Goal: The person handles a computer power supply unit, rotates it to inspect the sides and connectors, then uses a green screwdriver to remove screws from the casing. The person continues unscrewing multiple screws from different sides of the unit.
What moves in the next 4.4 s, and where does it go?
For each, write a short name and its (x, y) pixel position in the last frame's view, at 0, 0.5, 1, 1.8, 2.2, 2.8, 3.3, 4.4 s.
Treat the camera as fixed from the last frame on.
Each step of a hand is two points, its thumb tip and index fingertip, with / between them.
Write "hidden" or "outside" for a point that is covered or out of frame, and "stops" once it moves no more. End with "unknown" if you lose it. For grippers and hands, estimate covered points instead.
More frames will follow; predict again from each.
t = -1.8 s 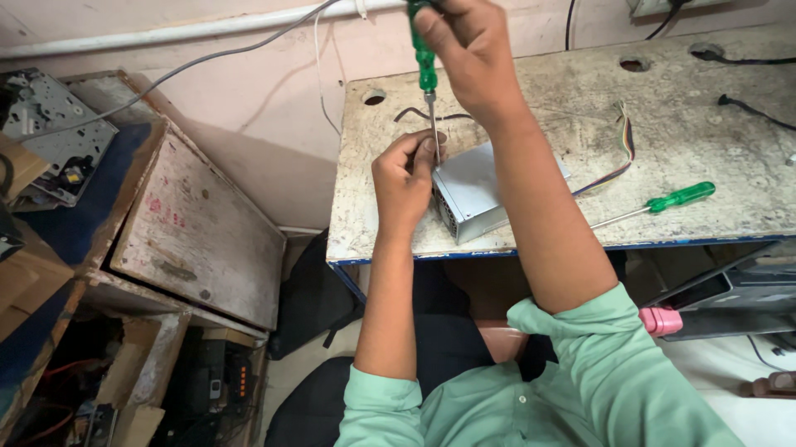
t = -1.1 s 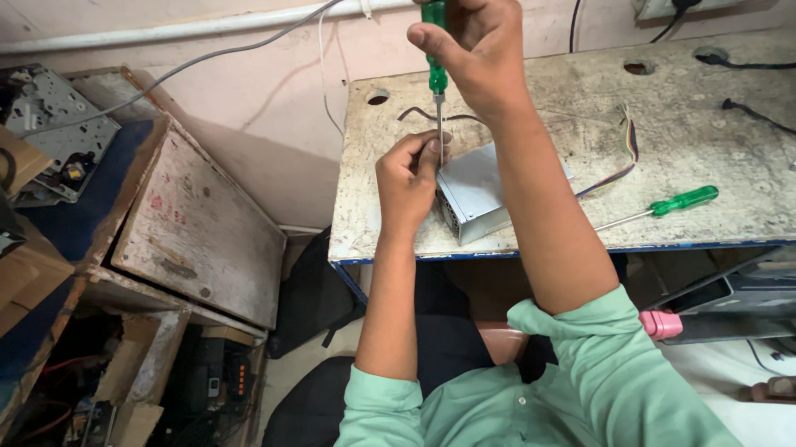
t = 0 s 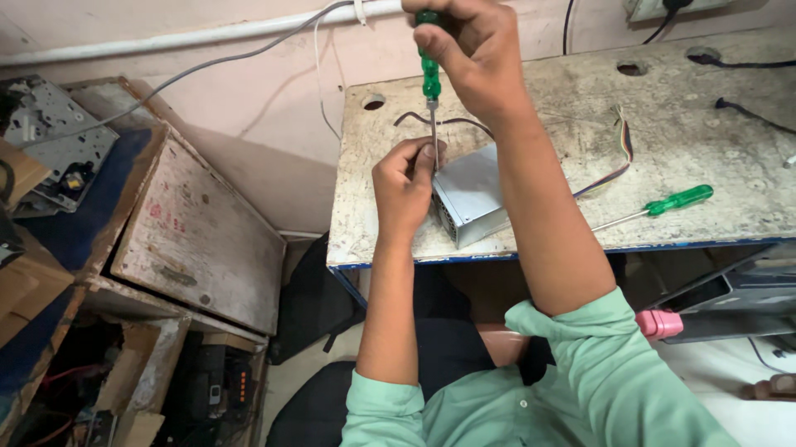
green-handled screwdriver: (432, 89) (433, 96) (427, 94) (418, 92) (420, 96) (431, 102) hidden (738, 107)
left hand: (430, 148)/(439, 146) (428, 148)/(439, 147) (429, 148)/(439, 147) (426, 151)/(436, 147) (428, 143)/(427, 131) (434, 143)/(441, 152) (426, 145)/(436, 148) (452, 147)/(453, 148)
right hand: (414, 33)/(410, 11) (398, 44)/(403, 14) (400, 33)/(398, 19) (395, 56)/(392, 18) (386, 47)/(397, 13) (405, 3)/(404, 34) (405, 12)/(401, 41) outside

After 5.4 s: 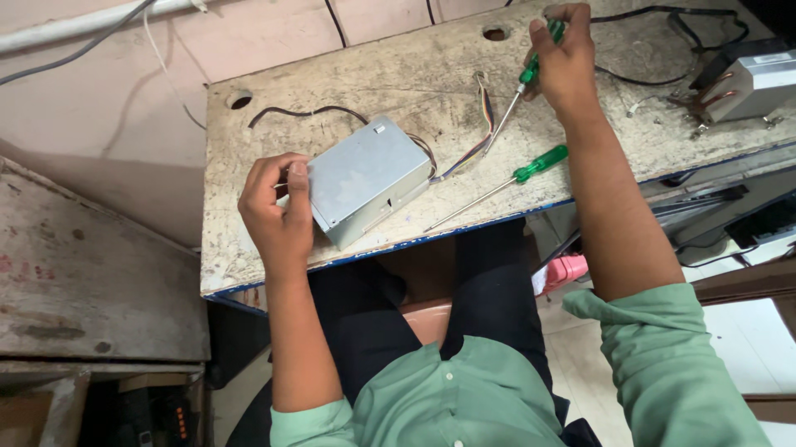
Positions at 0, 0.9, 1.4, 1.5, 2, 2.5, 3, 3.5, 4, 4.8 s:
green-handled screwdriver: (524, 83) (502, 54) (328, 85) (337, 86) (338, 93) (338, 96) (314, 106) (329, 98) (332, 97) (325, 104)
left hand: (301, 160)/(304, 160) (293, 181)/(290, 171) (278, 201)/(287, 194) (282, 206)/(286, 193) (300, 208)/(296, 201) (304, 194)/(300, 179) (296, 188)/(292, 176) (267, 185)/(266, 170) (276, 187)/(271, 167) (270, 181)/(273, 162)
right hand: (536, 24)/(552, 18) outside outside outside (333, 10)/outside (352, 14)/outside (313, 42)/outside (345, 41)/outside (349, 43)/outside (344, 60)/(376, 15)

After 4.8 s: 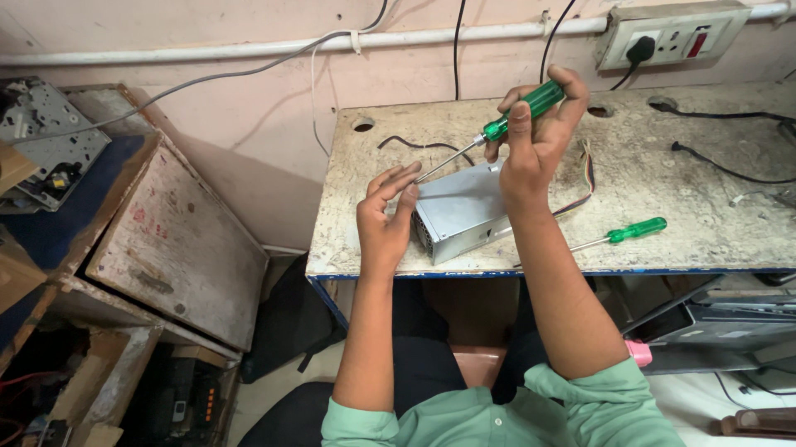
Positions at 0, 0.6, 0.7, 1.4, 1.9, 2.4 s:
green-handled screwdriver: (489, 134) (492, 130) (494, 133) (475, 149) (473, 150) (455, 154)
left hand: (419, 186)/(421, 173) (435, 202)/(440, 187) (444, 217)/(449, 200) (433, 226)/(456, 217) (433, 234)/(456, 221) (430, 237)/(441, 229)
right hand: (520, 105)/(550, 77) (497, 107)/(567, 54) (503, 107)/(562, 53) (471, 125)/(511, 57) (470, 126)/(508, 60) (442, 143)/(472, 67)

